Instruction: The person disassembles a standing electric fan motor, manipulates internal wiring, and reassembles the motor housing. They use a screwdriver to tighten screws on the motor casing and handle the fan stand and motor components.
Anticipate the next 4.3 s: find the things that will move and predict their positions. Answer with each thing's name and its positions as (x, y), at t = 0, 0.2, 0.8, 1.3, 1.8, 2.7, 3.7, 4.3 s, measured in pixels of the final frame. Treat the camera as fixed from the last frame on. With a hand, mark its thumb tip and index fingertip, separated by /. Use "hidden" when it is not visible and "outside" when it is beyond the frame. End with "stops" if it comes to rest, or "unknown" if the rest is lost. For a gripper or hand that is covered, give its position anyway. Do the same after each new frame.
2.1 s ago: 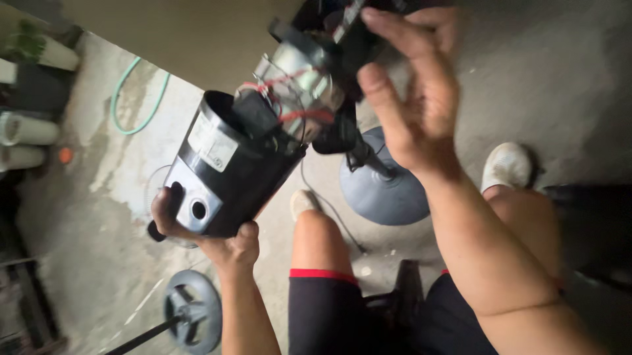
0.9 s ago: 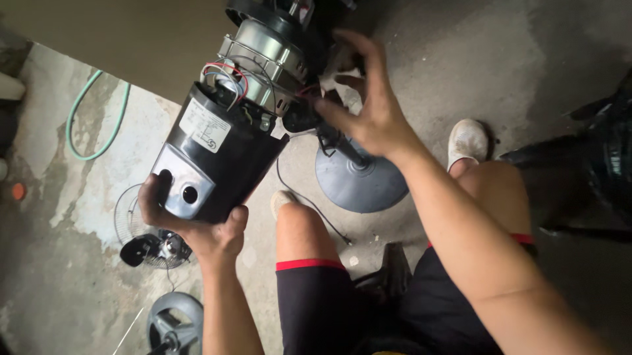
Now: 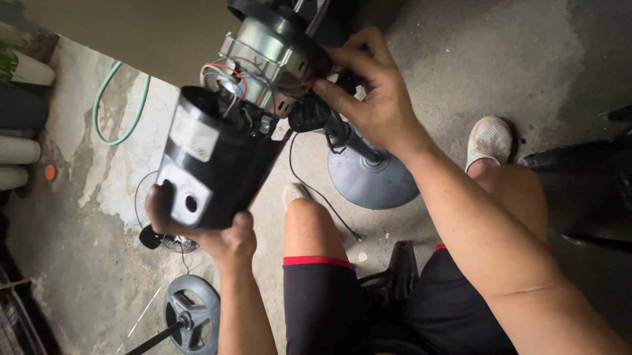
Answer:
black plastic motor cover: (217, 163) (218, 160) (226, 161) (222, 161) (220, 162) (219, 163) (233, 130) (234, 109)
black standing fan with metal motor: (275, 61) (272, 58) (252, 49) (252, 49) (270, 55) (273, 74) (284, 65) (290, 49)
small black capacitor with red wires: (346, 81) (346, 79) (334, 91) (342, 50) (352, 60) (341, 104) (343, 87) (347, 87)
left hand: (247, 211)/(155, 201) (255, 211)/(160, 200) (259, 212)/(167, 203) (259, 209)/(164, 202) (253, 216)/(159, 201) (250, 216)/(156, 204) (253, 191)/(164, 160) (253, 169)/(162, 134)
right hand: (317, 89)/(321, 55) (321, 81)/(334, 32) (301, 89)/(311, 80) (287, 36)/(308, 35) (318, 74)/(341, 48) (326, 107)/(337, 92) (316, 91)/(324, 67) (317, 88)/(325, 68)

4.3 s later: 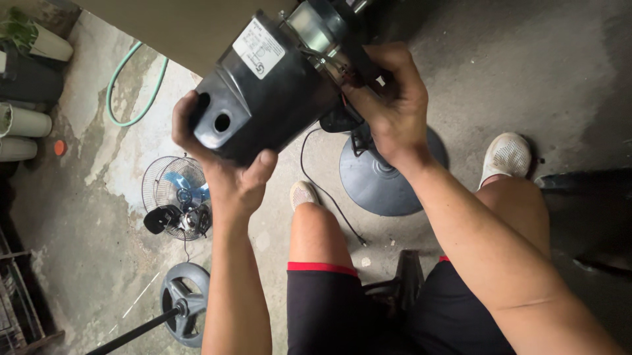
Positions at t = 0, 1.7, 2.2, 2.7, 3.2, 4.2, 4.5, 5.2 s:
black plastic motor cover: (265, 94) (242, 61) (253, 64) (245, 77) (262, 71) (276, 64) (268, 68) (250, 88)
black standing fan with metal motor: (331, 41) (318, 23) (336, 26) (324, 26) (347, 27) (351, 28) (333, 50) (303, 54)
small black capacitor with red wires: (380, 87) (371, 93) (371, 93) (371, 93) (371, 93) (371, 93) (402, 106) (365, 120)
left hand: (275, 155)/(190, 109) (252, 124)/(168, 63) (270, 128)/(177, 78) (235, 133)/(173, 75) (299, 141)/(171, 62) (297, 138)/(188, 76) (277, 134)/(176, 81) (249, 155)/(163, 107)

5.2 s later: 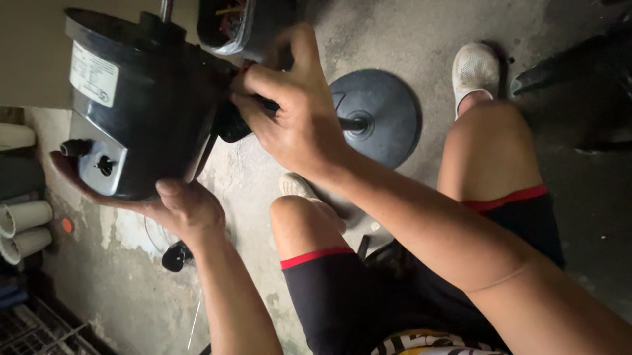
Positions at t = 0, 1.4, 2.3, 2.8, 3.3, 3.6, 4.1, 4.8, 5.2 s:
black plastic motor cover: (143, 118) (141, 112) (130, 109) (122, 108) (130, 95) (128, 89) (124, 87) (108, 116) (113, 115)
black standing fan with metal motor: (173, 64) (206, 107) (175, 110) (159, 108) (170, 111) (180, 114) (182, 98) (158, 84) (158, 84)
small black capacitor with red wires: (267, 104) (273, 60) (241, 50) (250, 46) (268, 41) (276, 49) (283, 79) (280, 102) (257, 96)
left hand: (164, 184)/(69, 170) (182, 153)/(48, 148) (116, 158)/(160, 94) (85, 169)/(148, 86) (69, 155)/(94, 125) (98, 101)/(31, 108) (127, 111)/(39, 127) (77, 165)/(41, 147) (51, 158)/(47, 130)
right hand: (238, 100)/(245, 88) (240, 72)/(247, 60) (252, 34)/(241, 22) (228, 39)/(219, 22) (231, 44)/(243, 35) (233, 48)/(253, 43) (256, 39)/(246, 38) (243, 113)/(258, 101) (227, 101)/(238, 93)

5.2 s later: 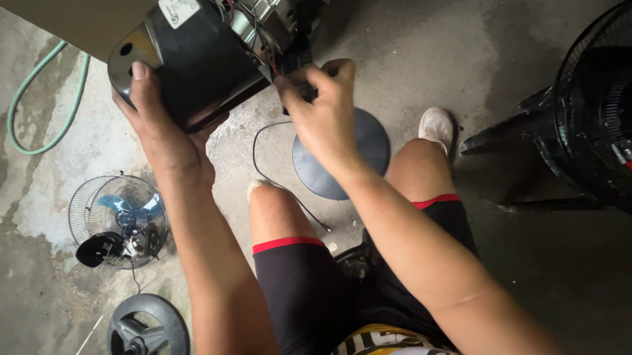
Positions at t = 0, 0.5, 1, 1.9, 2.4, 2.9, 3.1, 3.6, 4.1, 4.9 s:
black plastic motor cover: (188, 64) (206, 76) (227, 67) (214, 50) (211, 65) (224, 58) (224, 59) (221, 53) (224, 53) (199, 117)
black standing fan with metal motor: (269, 28) (269, 28) (269, 28) (269, 28) (280, 30) (285, 14) (287, 15) (290, 8) (288, 7) (265, 53)
small black capacitor with red wires: (306, 89) (301, 98) (298, 90) (271, 98) (262, 95) (272, 95) (275, 101) (274, 94) (277, 97) hidden
left hand: (137, 74)/(120, 59) (146, 80)/(152, 75) (188, 82)/(156, 83) (187, 86)/(136, 63) (259, 102)/(170, 91) (262, 109)/(142, 74) (267, 100)/(150, 79) (269, 97)/(135, 73) (273, 104)/(141, 75) (241, 173)/(210, 122)
right hand: (280, 85)/(289, 83) (271, 85)/(282, 77) (272, 87)/(286, 80) (277, 91)/(286, 80) (328, 61)/(340, 45) unknown

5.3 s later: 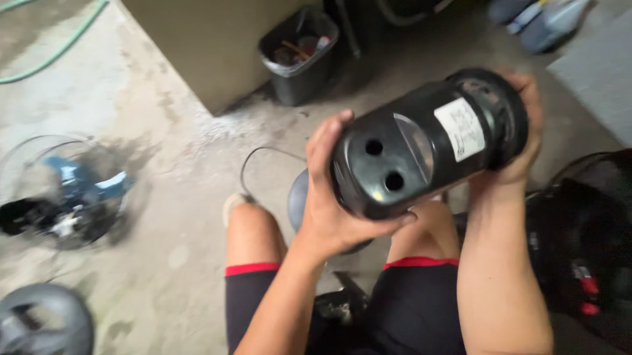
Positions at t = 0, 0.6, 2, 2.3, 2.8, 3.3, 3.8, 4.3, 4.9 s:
black plastic motor cover: (410, 153) (335, 204) (236, 51) (228, 56) (227, 67) (209, 70) (235, 105) (275, 113) (257, 118)
black standing fan with metal motor: (489, 116) (455, 129) (300, 57) (295, 60) (281, 71) (270, 70) (306, 103) (343, 110) (337, 110)
small black capacitor with red wires: hidden hidden (279, 90) (277, 99) (274, 110) hidden hidden hidden hidden
left hand: (411, 221)/(330, 128) (372, 266)/(252, 203) (226, 84)/(164, 29) (218, 88)/(187, 47) (195, 85)/(208, 59) (187, 109)/(204, 76) (236, 143)/(213, 87) (290, 149)/(229, 88) (254, 166)/(248, 117)
right hand: (530, 92)/(500, 94) (435, 93)/(407, 107) (334, 22)/(327, 28) (325, 29)/(320, 38) (309, 43)/(305, 56) unknown

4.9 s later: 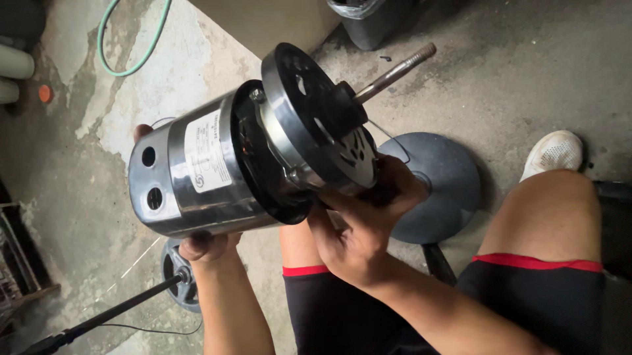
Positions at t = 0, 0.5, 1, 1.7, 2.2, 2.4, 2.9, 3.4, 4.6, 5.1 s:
black plastic motor cover: (202, 168) (218, 175) (260, 159) (325, 137) (467, 207) (574, 206) outside (408, 92) outside hidden
black standing fan with metal motor: (304, 133) (312, 134) (348, 98) (444, 34) outside hidden hidden (265, 83) (186, 20) hidden
left hand: (196, 246)/(199, 162) (211, 252)/(218, 189) (286, 209)/(276, 192) (345, 261)/(213, 161) (332, 293)/(353, 81) (273, 115)/(421, 53) outside (252, 113)/(260, 98) unknown
right hand: (303, 198)/(316, 185) (315, 201)/(319, 187) (338, 184)/(351, 154) (463, 124)/(514, 43) (327, 339)/(385, 323) (308, 306)/outside (407, 207)/outside (411, 185)/outside outside unknown

